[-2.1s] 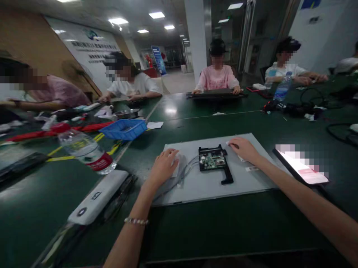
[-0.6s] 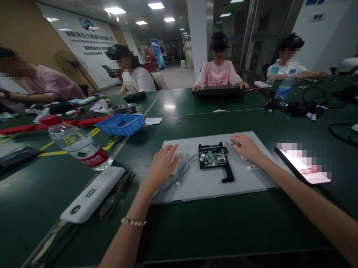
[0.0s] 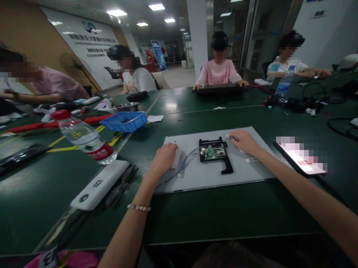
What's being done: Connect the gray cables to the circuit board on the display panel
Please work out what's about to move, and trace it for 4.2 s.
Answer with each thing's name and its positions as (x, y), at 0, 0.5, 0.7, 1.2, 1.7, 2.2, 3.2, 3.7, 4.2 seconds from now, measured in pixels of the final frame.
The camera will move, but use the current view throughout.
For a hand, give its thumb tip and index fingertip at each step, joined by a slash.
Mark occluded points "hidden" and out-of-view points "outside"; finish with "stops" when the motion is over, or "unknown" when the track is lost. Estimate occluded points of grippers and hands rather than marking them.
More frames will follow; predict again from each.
small white tape piece: (228, 136) (228, 136) (228, 136) (229, 136) (228, 136) (222, 136) (206, 139) stops
left hand: (175, 151)/(179, 150) (177, 151)/(181, 148) (177, 151)/(181, 150) (177, 148)/(181, 141) (210, 163)/(205, 139) stops
right hand: (233, 139)/(227, 138) (233, 139)/(227, 138) (233, 138)/(228, 138) (233, 138)/(227, 138) (233, 138)/(227, 138) (225, 136)/(221, 137) (212, 140)/(209, 138) (243, 144)/(240, 141) (240, 145)/(237, 142)

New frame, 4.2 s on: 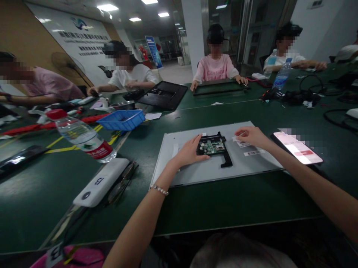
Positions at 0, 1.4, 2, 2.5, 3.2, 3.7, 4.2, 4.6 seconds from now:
long white tape strip: (175, 150) (175, 150) (175, 153) (175, 156) (186, 160) stops
small white tape piece: (235, 138) (224, 143) (226, 143) (225, 143) (225, 144) (226, 144) (227, 147) (227, 147)
left hand: (208, 158)/(203, 134) (208, 157)/(202, 135) (188, 139)/(188, 131) (178, 144)/(179, 145) (184, 152)/(184, 150) (189, 159)/(188, 157) (189, 161)/(187, 158) (187, 157)/(184, 157)
right hand: (238, 139)/(235, 136) (227, 146)/(223, 143) (230, 142)/(224, 139) (230, 143)/(224, 141) (230, 143)/(223, 142) (229, 142)/(221, 140) (190, 179)/(190, 172) (192, 182)/(190, 175)

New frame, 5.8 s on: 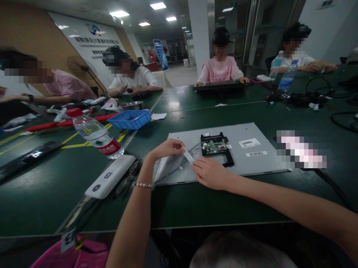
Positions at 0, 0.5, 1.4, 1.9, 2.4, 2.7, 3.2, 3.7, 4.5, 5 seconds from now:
long white tape strip: (188, 156) (187, 155) (190, 158) (190, 157) (189, 157) (188, 156) (186, 154) (185, 154) (180, 156) (180, 156)
left hand: (186, 151)/(185, 152) (185, 152)/(184, 151) (191, 157)/(189, 154) (190, 158)/(186, 156) (186, 155)/(184, 156) (185, 154)/(184, 156) (185, 145)/(181, 148) (182, 148)/(183, 149) (183, 140)/(185, 139) (187, 145)/(189, 142)
right hand: (196, 175)/(193, 171) (196, 174)/(191, 165) (196, 174)/(190, 166) (196, 174)/(190, 167) (196, 174)/(189, 167) (196, 174)/(190, 166) (196, 174)/(190, 168) (197, 174)/(190, 168) (196, 175)/(187, 169) (232, 138)/(229, 138)

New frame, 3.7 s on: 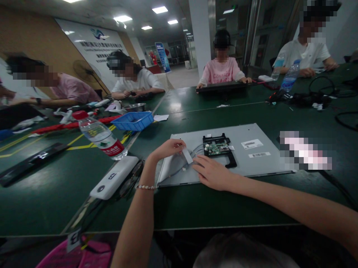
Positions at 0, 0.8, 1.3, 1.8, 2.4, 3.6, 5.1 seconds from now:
long white tape strip: (187, 155) (183, 157) (183, 157) (182, 157) (181, 147) stops
small white tape piece: (208, 136) (208, 136) (208, 136) (208, 136) (208, 136) (213, 129) (244, 134)
small white tape piece: (232, 147) (232, 147) (232, 147) (232, 145) (242, 134) stops
left hand: (185, 149)/(186, 149) (186, 141)/(188, 140) (189, 146)/(191, 143) (183, 150)/(186, 149) (191, 140)/(194, 135) (210, 154)/(214, 145) (211, 154)/(214, 145)
right hand: (199, 175)/(193, 169) (199, 175)/(190, 169) (234, 138)/(231, 138) (234, 147)/(233, 147) (243, 128)/(239, 126) (216, 129)/(214, 130) (244, 137)/(242, 136)

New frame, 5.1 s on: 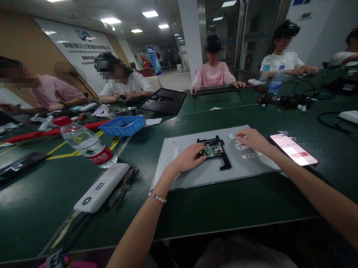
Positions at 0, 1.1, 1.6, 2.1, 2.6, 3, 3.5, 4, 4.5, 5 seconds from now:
small white tape piece: (238, 137) (211, 139) hidden hidden hidden hidden hidden hidden hidden hidden
small white tape piece: (231, 136) hidden hidden (231, 137) (226, 146) (224, 148) stops
left hand: (206, 158)/(209, 148) (206, 158)/(208, 150) (206, 161)/(208, 149) (206, 161)/(209, 149) (206, 161)/(208, 148) (206, 161)/(209, 148) (206, 161)/(208, 149) (207, 161)/(209, 148) (177, 144)/(177, 140) (176, 143)/(177, 142)
right hand: (238, 139)/(236, 138) (215, 139)/(214, 141) (220, 136)/(216, 134) (235, 136)/(231, 136) (229, 146)/(228, 144) (226, 150)/(225, 148) (226, 150)/(224, 149) (226, 150)/(224, 149) (229, 147)/(225, 147) (228, 148)/(225, 149)

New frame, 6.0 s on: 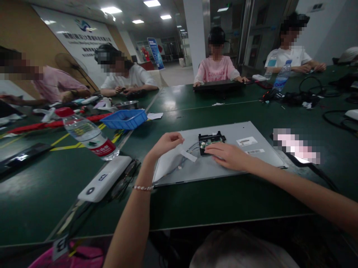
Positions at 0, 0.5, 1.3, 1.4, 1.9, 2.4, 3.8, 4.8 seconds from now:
long white tape strip: (189, 156) (189, 156) (186, 155) (186, 155) (185, 154) (173, 153) (179, 148) (179, 148)
small white tape piece: (228, 145) (228, 146) (228, 146) (228, 146) (228, 146) (228, 146) (227, 144) (240, 138)
left hand: (184, 141)/(184, 145) (189, 158)/(187, 158) (179, 152)/(176, 154) (179, 152)/(177, 154) (178, 139)/(177, 146) (175, 143)/(179, 144) (185, 129)/(188, 127) (213, 129)/(213, 130)
right hand: (214, 159)/(204, 154) (195, 176)/(190, 166) (199, 171)/(194, 169) (199, 171)/(194, 169) (200, 169)/(194, 167) (199, 169)/(192, 166) (229, 147)/(226, 145) (241, 137)/(240, 139)

